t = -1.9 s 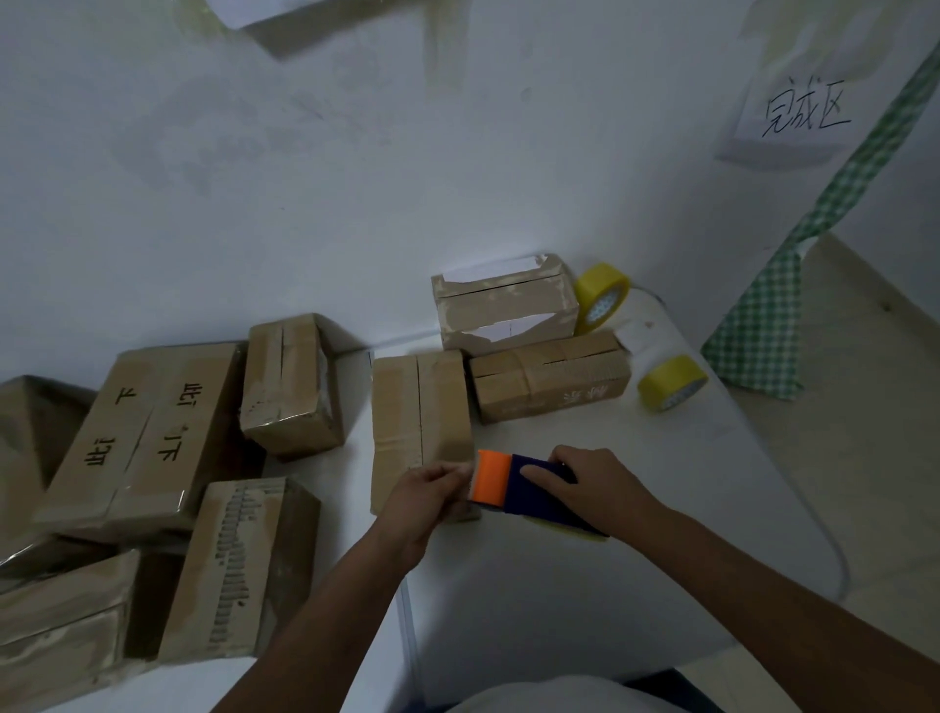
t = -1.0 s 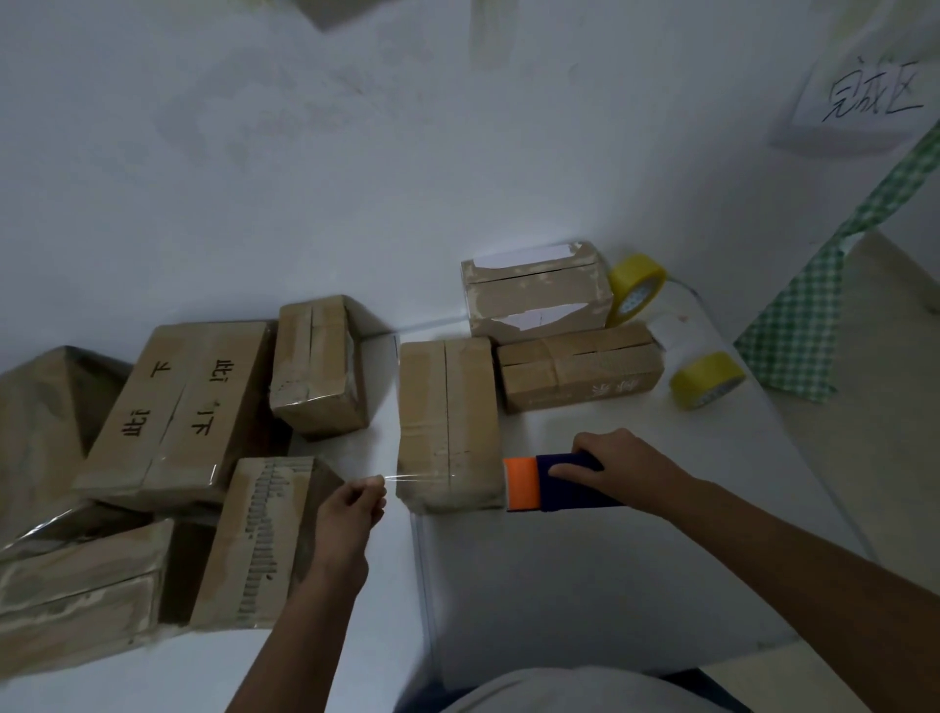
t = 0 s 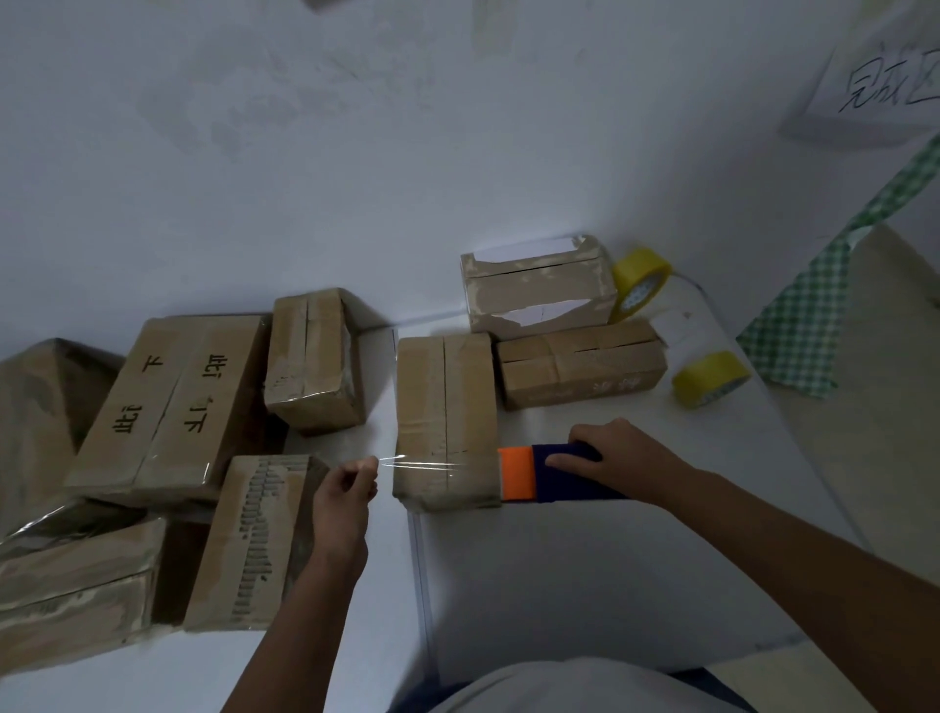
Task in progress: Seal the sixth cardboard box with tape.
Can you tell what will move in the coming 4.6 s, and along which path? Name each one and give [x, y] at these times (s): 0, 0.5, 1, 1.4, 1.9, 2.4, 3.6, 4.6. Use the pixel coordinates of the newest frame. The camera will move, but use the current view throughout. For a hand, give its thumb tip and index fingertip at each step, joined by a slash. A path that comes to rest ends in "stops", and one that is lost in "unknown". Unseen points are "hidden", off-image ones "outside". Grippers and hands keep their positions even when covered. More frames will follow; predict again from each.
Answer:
orange and blue tape dispenser: [557, 472] [581, 474] [564, 473] [555, 481] [552, 496] [550, 496] [585, 493] [603, 438]
plain brown cardboard box: [448, 420] [448, 420] [448, 420] [448, 420] [448, 421] [448, 421] [440, 425] [431, 434]
left hand: [375, 462]/[378, 471] [374, 459]/[378, 467] [378, 481]/[371, 488] [396, 479]/[370, 486] [385, 478]/[367, 483] [362, 484]/[345, 486] [484, 478]/[484, 434] [495, 475]/[502, 466]
right hand: [548, 455]/[572, 457] [564, 456]/[597, 456] [544, 455]/[578, 453] [535, 463]/[574, 463] [535, 476]/[570, 479] [535, 478]/[573, 482] [578, 471]/[609, 473] [581, 448]/[581, 432]

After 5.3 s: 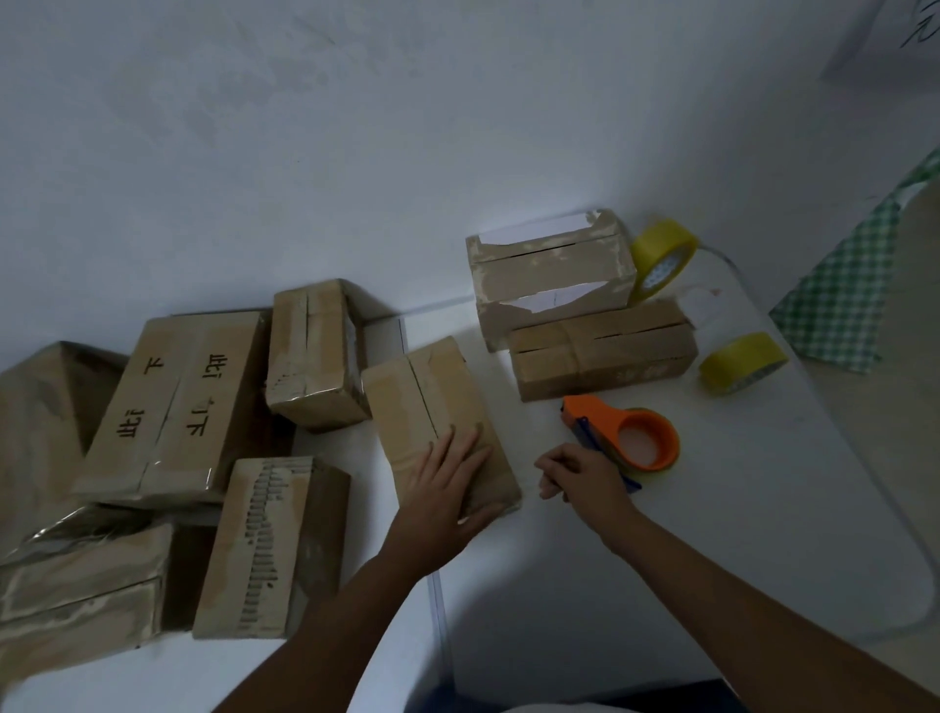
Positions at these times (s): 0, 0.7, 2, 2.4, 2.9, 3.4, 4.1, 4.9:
left hand: [498, 503]/[485, 445] [521, 499]/[494, 453] [485, 517]/[493, 454] [469, 530]/[489, 467] [378, 460]/[385, 450] [351, 536]/[383, 539] [391, 524]/[395, 532] [386, 532]/[398, 511]
right hand: [545, 461]/[539, 472] [547, 456]/[537, 460] [531, 491]/[504, 461] [488, 513]/[499, 492] [497, 512]/[488, 487] [423, 541]/[424, 478] [432, 540]/[425, 478] [433, 538]/[427, 479]

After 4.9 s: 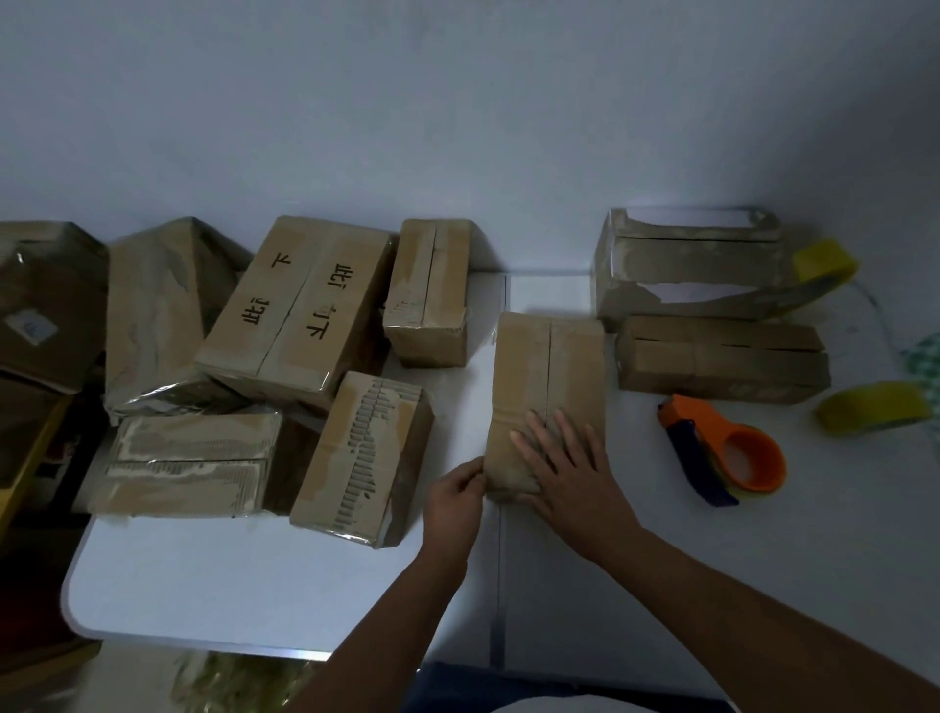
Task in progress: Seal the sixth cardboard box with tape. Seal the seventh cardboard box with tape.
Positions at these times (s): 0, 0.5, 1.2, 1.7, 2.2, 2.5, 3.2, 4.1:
orange and blue tape dispenser: [721, 448] [721, 448] [721, 448] [722, 443] [772, 443] [829, 427] [736, 528] [732, 532]
plain brown cardboard box: [546, 406] [546, 407] [528, 387] [512, 315] stops
long narrow brown cardboard box: [721, 359] [721, 359] [721, 359] [721, 359] [726, 353] [713, 363] [677, 526] [685, 525]
left hand: [478, 476]/[494, 460] [487, 489]/[487, 452] [547, 480]/[581, 420] [519, 390]/[553, 336] [661, 380]/[685, 334] [674, 375]/[704, 336] [611, 518]/[644, 513] [681, 480]/[688, 488]
right hand: [523, 494]/[524, 437] [523, 498]/[525, 440] [655, 458]/[667, 422] [694, 468]/[718, 464] [806, 447]/[809, 467] [864, 409]/[899, 450] [776, 503]/[769, 537] [766, 511]/[769, 544]

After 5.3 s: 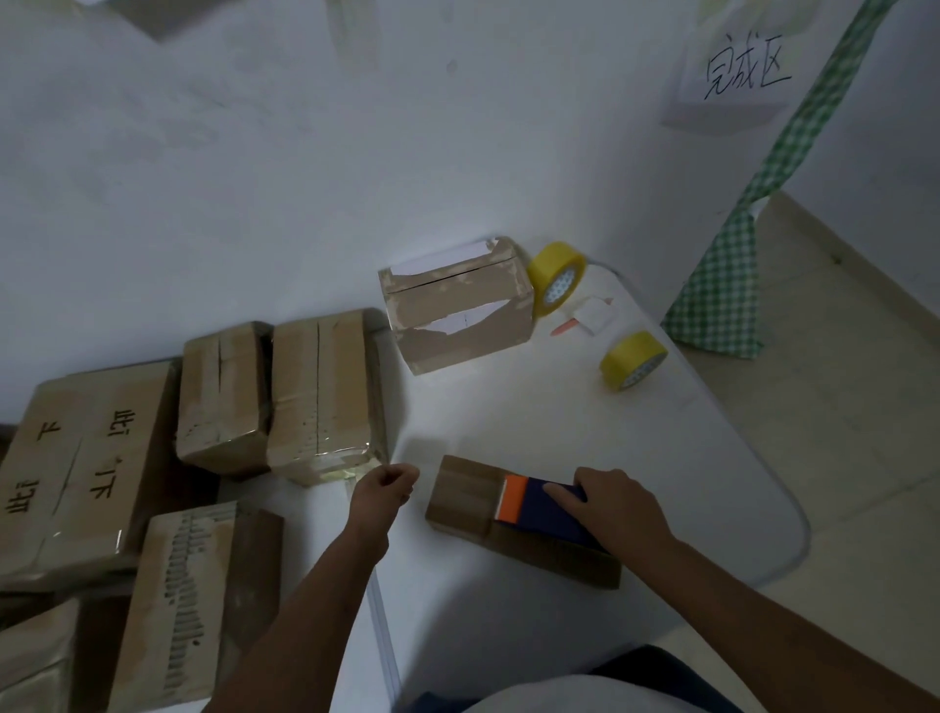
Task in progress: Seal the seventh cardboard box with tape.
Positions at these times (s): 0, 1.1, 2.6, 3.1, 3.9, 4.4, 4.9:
orange and blue tape dispenser: [554, 512] [549, 513] [537, 537] [550, 547] [542, 557] [584, 565] [581, 565]
long narrow brown cardboard box: [523, 522] [523, 522] [458, 533] [460, 534] [426, 534] stops
left hand: [415, 473]/[415, 474] [421, 477]/[433, 475] [443, 546]/[431, 471] [454, 519]/[442, 472] [441, 517]/[434, 474] [458, 522]/[449, 477] [487, 538]/[481, 493]
right hand: [547, 481]/[583, 498] [537, 481]/[573, 496] [511, 510]/[565, 523] [532, 522]/[580, 532] [533, 534]/[555, 528] [574, 542]/[592, 542] [573, 545]/[592, 541]

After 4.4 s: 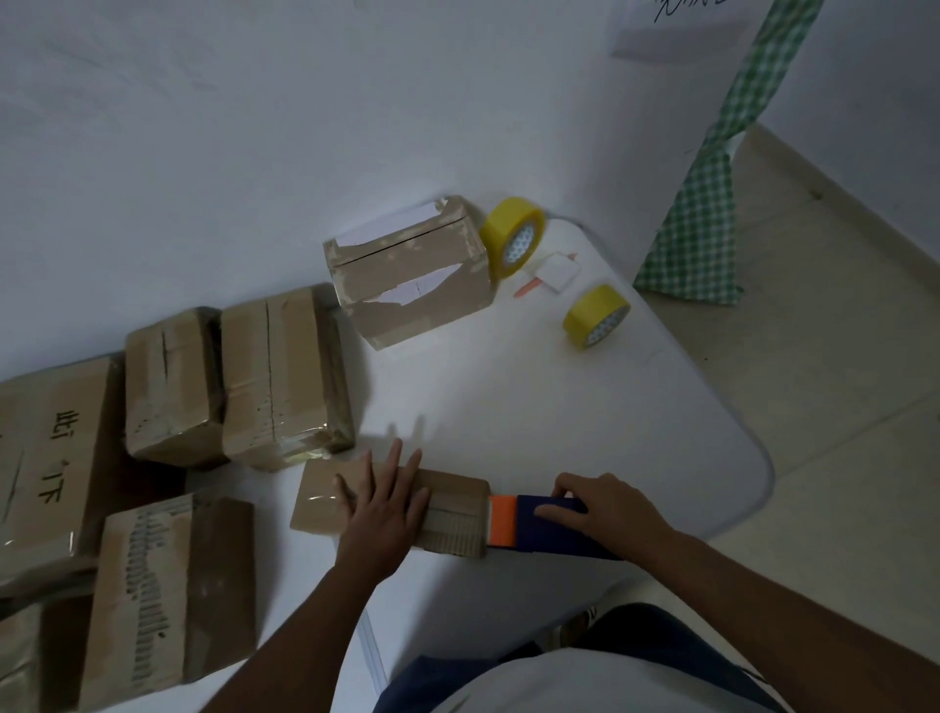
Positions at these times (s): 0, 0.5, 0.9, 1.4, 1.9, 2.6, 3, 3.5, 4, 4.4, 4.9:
orange and blue tape dispenser: [546, 526] [543, 526] [572, 529] [542, 528] [567, 452] [552, 450] [552, 450] [557, 446] [530, 453] [526, 463] [507, 471]
long narrow brown cardboard box: [391, 507] [390, 508] [393, 508] [393, 507] [442, 480] [450, 418] [448, 423] [443, 414] stops
left hand: [421, 495]/[412, 450] [452, 507]/[445, 463] [450, 508]/[444, 464] [483, 526]/[458, 469] [505, 570]/[516, 492] [421, 512]/[453, 454] [439, 520]/[446, 456] [423, 498]/[432, 448] [446, 423]/[459, 432] [471, 430]/[486, 440] [447, 438]/[454, 444]
right hand: [534, 505]/[555, 503] [534, 508]/[555, 502] [564, 510]/[582, 506] [532, 509]/[556, 504] [572, 454]/[576, 429] [484, 526]/[451, 524] [522, 503]/[502, 504] [534, 462]/[550, 463] [562, 438]/[560, 460] [558, 440]/[558, 465] [516, 448]/[538, 464]

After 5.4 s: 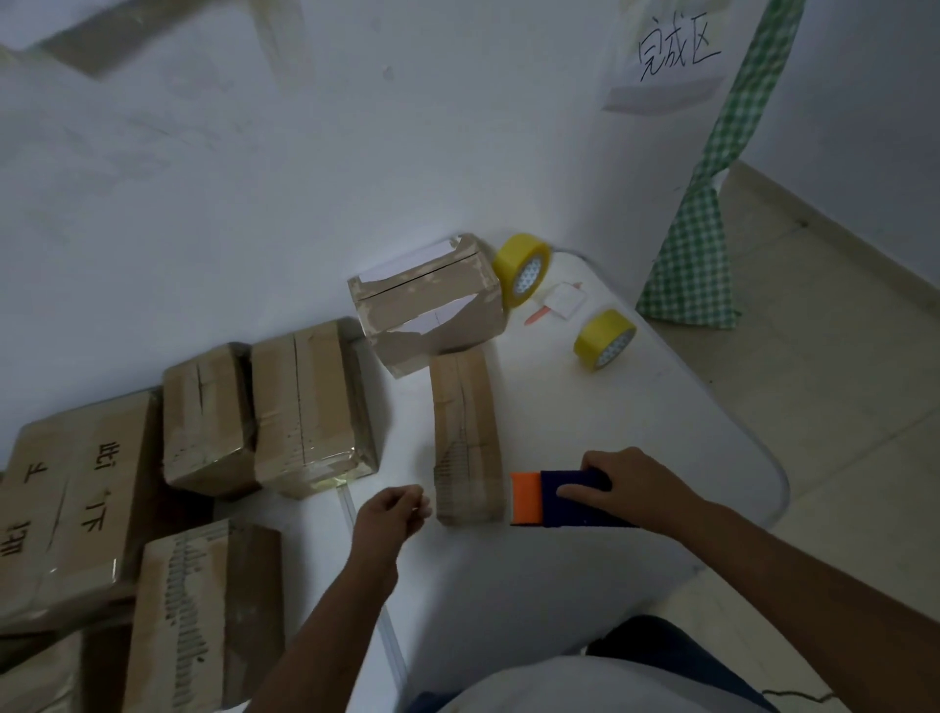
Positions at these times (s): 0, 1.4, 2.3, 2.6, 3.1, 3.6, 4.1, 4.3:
orange and blue tape dispenser: [568, 498] [562, 506] [542, 519] [547, 520] [560, 523] [589, 518] [567, 507] [562, 501]
long narrow brown cardboard box: [467, 437] [467, 437] [467, 437] [474, 432] [467, 436] [463, 434] [439, 441] [435, 443]
left hand: [417, 492]/[424, 495] [435, 504]/[410, 508] [391, 500]/[404, 503] [403, 484]/[400, 453] [482, 489]/[491, 449] [481, 490]/[487, 451] [488, 495]/[494, 495] [488, 495]/[494, 493]
right hand: [561, 487]/[590, 489] [542, 489]/[582, 491] [526, 503]/[571, 508] [529, 505]/[576, 510] [546, 506]/[589, 509] [575, 502]/[615, 508] [562, 490]/[588, 483] [552, 480]/[580, 480]

